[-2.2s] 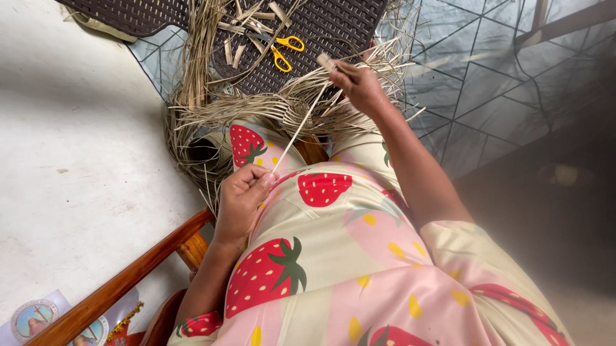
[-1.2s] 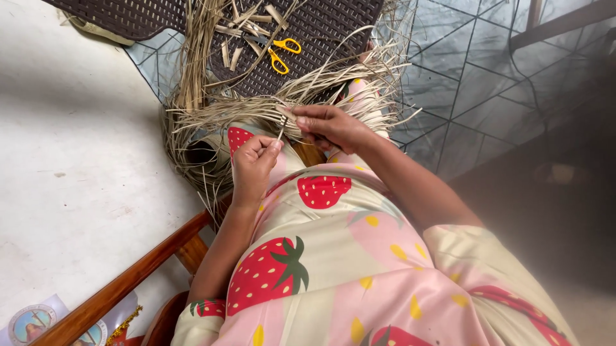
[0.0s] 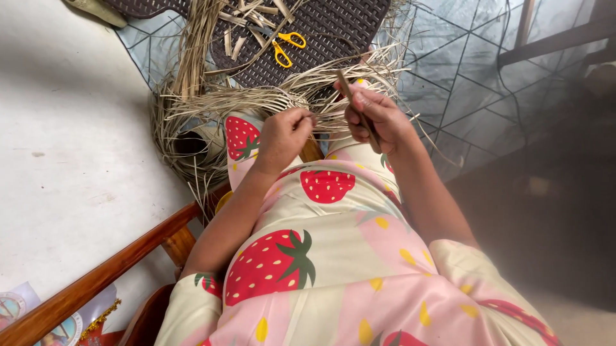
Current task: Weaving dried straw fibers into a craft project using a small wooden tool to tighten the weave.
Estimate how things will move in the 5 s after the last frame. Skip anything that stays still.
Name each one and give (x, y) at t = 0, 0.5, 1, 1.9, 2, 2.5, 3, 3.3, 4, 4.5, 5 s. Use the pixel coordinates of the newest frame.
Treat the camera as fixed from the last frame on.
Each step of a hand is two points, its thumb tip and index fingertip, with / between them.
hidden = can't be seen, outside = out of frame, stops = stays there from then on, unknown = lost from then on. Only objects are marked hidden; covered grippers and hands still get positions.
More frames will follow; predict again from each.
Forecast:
flat wooden tool: (359, 111) (335, 112) (365, 71) (300, 106) (303, 102) (428, 56) (311, 129) (335, 72) (312, 120) (342, 77) (423, 68)
single straw strand: (316, 115) (302, 105) (316, 105) (295, 129) (299, 133) (291, 125) (295, 124) (315, 123) (302, 136) (309, 133) (283, 185)
left hand: (308, 121)/(313, 120) (295, 120)/(296, 107) (282, 142)/(287, 147) (292, 137)/(291, 137) (295, 142)/(293, 143) (249, 159)/(256, 161) (294, 124)/(293, 129) (300, 143)/(304, 148) (290, 145)/(296, 136) (269, 176)/(267, 179) (192, 262)/(206, 258)
right hand: (359, 92)/(344, 84) (335, 94)/(325, 85) (366, 63)/(364, 59) (300, 118)/(304, 121) (305, 110)/(306, 112) (419, 55)/(418, 60) (296, 122)/(297, 115) (331, 65)/(325, 54) (300, 111)/(307, 125) (343, 78)/(347, 97) (421, 61)/(421, 75)

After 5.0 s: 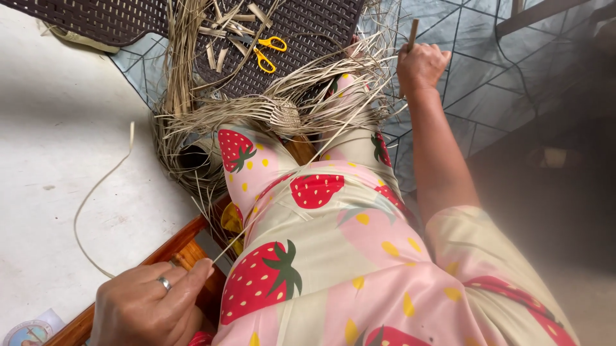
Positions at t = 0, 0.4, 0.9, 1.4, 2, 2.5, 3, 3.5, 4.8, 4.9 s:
flat wooden tool: (410, 46) (393, 35) (342, 74) (275, 124) (395, 36) (452, 31) (360, 76) (293, 100) (343, 68) (377, 55)
single straw strand: (279, 190) (281, 144) (270, 141) (272, 153) (307, 179) (287, 145) (304, 115) (293, 140) (308, 151) (298, 167)
left hand: (191, 282)/(204, 277) (226, 207)/(222, 218) (260, 145)/(251, 165) (277, 155)/(274, 169) (266, 253)/(261, 261) (250, 170)/(253, 174) (266, 136)/(264, 138) (283, 148)/(286, 156) (266, 217)/(263, 230) (225, 228)/(224, 248)
right hand: (406, 40)/(409, 54) (396, 10)/(392, 23) (279, 134)/(277, 127) (256, 127)/(267, 126) (388, 28)/(382, 41) (462, 13)/(437, 25) (343, 67)/(363, 88) (291, 108)/(308, 115) (334, 66)/(337, 73) (369, 53)/(369, 58)

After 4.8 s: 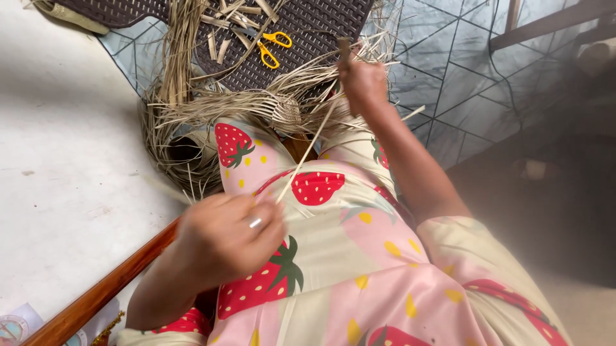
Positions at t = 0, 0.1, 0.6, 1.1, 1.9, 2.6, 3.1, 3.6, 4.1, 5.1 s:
flat wooden tool: (347, 69) (381, 60) (302, 109) (315, 107) (365, 73) (342, 92) (303, 106) (361, 64) (331, 61) (319, 103)
single straw strand: (310, 147) (299, 162) (282, 124) (287, 134) (287, 131) (285, 128) (299, 142) (281, 112) (298, 134) (281, 132)
left hand: (269, 206)/(266, 219) (228, 214)/(225, 234) (279, 127)/(274, 136) (279, 141)/(275, 148) (266, 148)/(268, 146) (261, 136)/(265, 139) (277, 148)/(281, 154) (259, 143)/(251, 157) (277, 166)/(269, 176) (245, 144)/(247, 147)
right hand: (339, 67)/(341, 74) (373, 57)/(372, 63) (285, 108)/(289, 116) (305, 111)/(303, 107) (355, 61)/(346, 75) (319, 87)/(322, 102) (295, 107)/(317, 117) (351, 54)/(341, 57) (324, 55)/(327, 67) (308, 99)/(317, 111)

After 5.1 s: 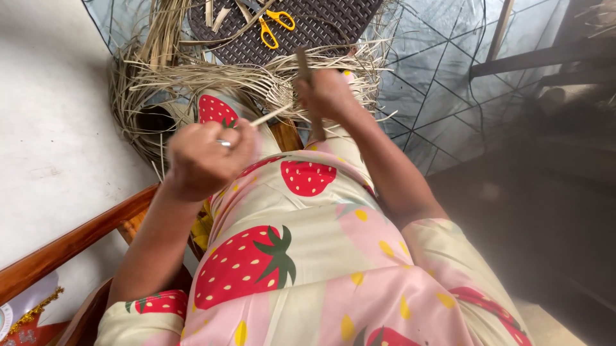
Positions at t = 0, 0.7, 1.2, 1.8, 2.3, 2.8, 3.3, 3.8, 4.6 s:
flat wooden tool: (311, 94) (301, 98) (320, 91) (302, 170) (308, 129) (314, 92) outside (334, 36) (319, 44)
single straw strand: (271, 115) (271, 119) (183, 114) (175, 59) (201, 90) (262, 106) (251, 103) hidden hidden
partly woven straw piece: (281, 93) (281, 93) (281, 93) (281, 93) (281, 93) (281, 93) (281, 93) (281, 93) (287, 108)
left hand: (239, 119)/(240, 123) (237, 117)/(243, 118) (199, 99)/(207, 95) (168, 51)/(176, 43) (142, 57)/(149, 48) (258, 95)/(255, 82) (236, 102)/(235, 109) (285, 131)/(287, 129) (277, 111)/(271, 110)
right hand: (301, 88)/(307, 103) (297, 114)/(293, 108) (316, 88)/(311, 89) (306, 181)/(291, 174) (331, 155)/(323, 147) (308, 118)/(300, 108) (393, 15)/(402, 2) (325, 43)/(313, 31) (291, 96)/(284, 93)

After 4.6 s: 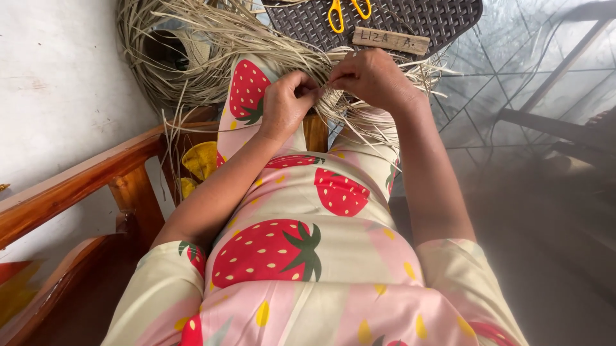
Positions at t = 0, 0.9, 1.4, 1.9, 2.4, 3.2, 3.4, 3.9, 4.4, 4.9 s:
partly woven straw piece: (329, 96) (327, 96) (328, 93) (321, 87) (328, 86) (325, 88) (332, 88) (331, 83) (326, 98) (328, 96)
left hand: (318, 95)/(311, 92) (308, 92)/(307, 85) (314, 95)/(312, 94) (317, 94)/(313, 92) (314, 91)/(314, 88) (322, 88)/(322, 83) (323, 86)/(325, 81) (326, 90)/(324, 85) (318, 92)/(317, 87) (320, 91)/(317, 88)
right hand: (340, 86)/(334, 80) (339, 81)/(338, 77) (340, 78)/(338, 75) (330, 85)/(331, 81) (419, 22)/(421, 15) (319, 109)/(324, 104) (333, 79)/(336, 77) (328, 99)/(335, 95) (320, 80)/(318, 83) (338, 84)/(335, 80)

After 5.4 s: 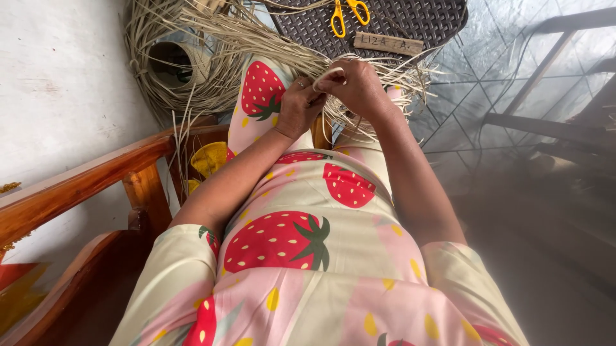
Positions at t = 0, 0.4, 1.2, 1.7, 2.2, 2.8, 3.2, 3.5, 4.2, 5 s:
right hand: (325, 88)/(325, 82) (330, 108)/(336, 102) (336, 102)/(337, 100) (332, 98)/(332, 101) (343, 90)/(347, 85) (330, 86)/(330, 74) (337, 100)/(345, 99) (335, 91)/(339, 80) (334, 99)/(342, 96) (342, 83)/(340, 71)

